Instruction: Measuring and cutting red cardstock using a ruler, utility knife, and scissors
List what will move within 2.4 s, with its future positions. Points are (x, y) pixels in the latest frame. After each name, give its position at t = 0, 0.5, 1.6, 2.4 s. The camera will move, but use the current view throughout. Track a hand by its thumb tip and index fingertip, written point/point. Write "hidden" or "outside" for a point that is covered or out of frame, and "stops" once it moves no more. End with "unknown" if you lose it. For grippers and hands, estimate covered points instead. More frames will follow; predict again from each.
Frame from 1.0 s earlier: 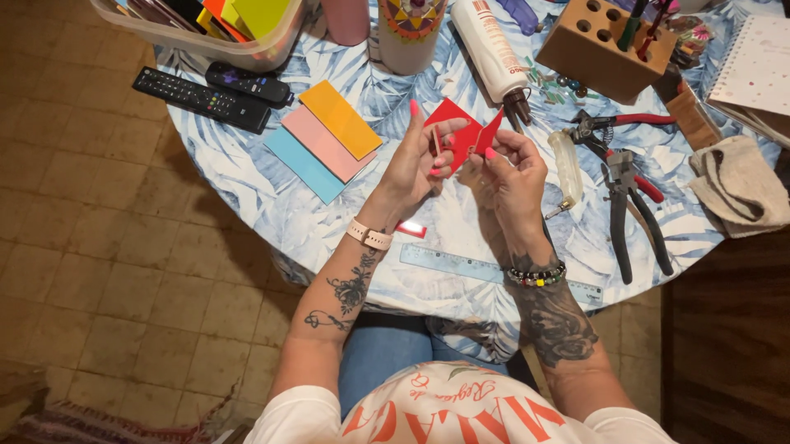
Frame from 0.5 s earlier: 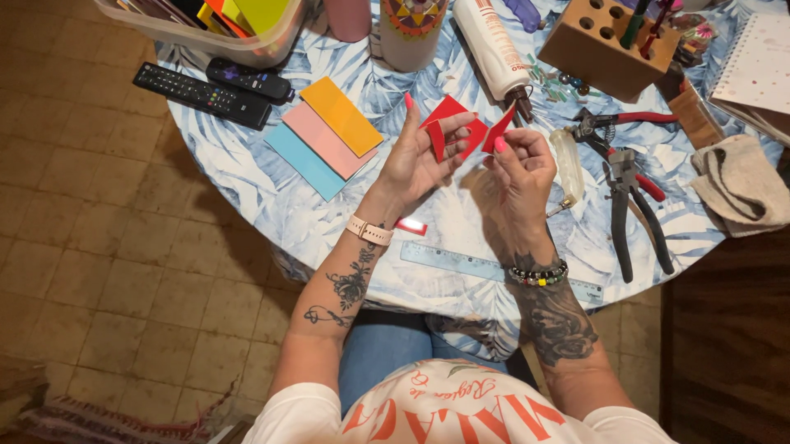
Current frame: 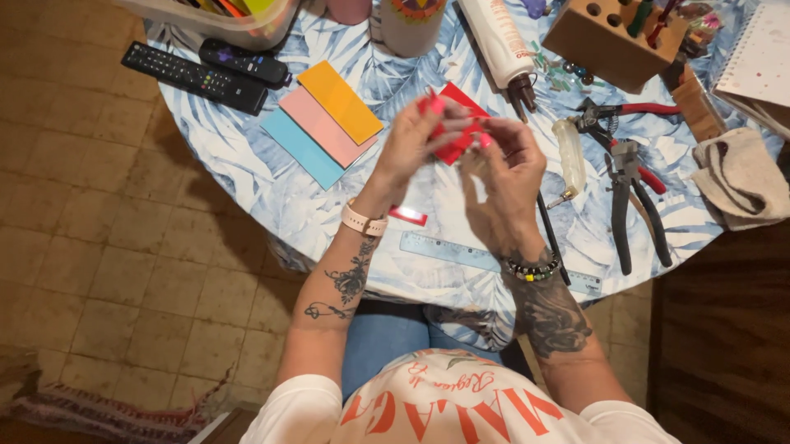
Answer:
large red rectangular sheet: (454, 122) (454, 122) (473, 107) (489, 119)
small red triangular piece: (432, 113) hidden (376, 165) (376, 165)
small red triangular piece: (475, 128) hidden (381, 176) hidden
left hand: (432, 102)/(453, 103) (382, 151)/(383, 145) (479, 147)/(440, 90) (439, 109)/(436, 98)
right hand: (480, 134)/(491, 121) (498, 134)/(505, 125) (492, 130)/(490, 135) (513, 127)/(508, 117)

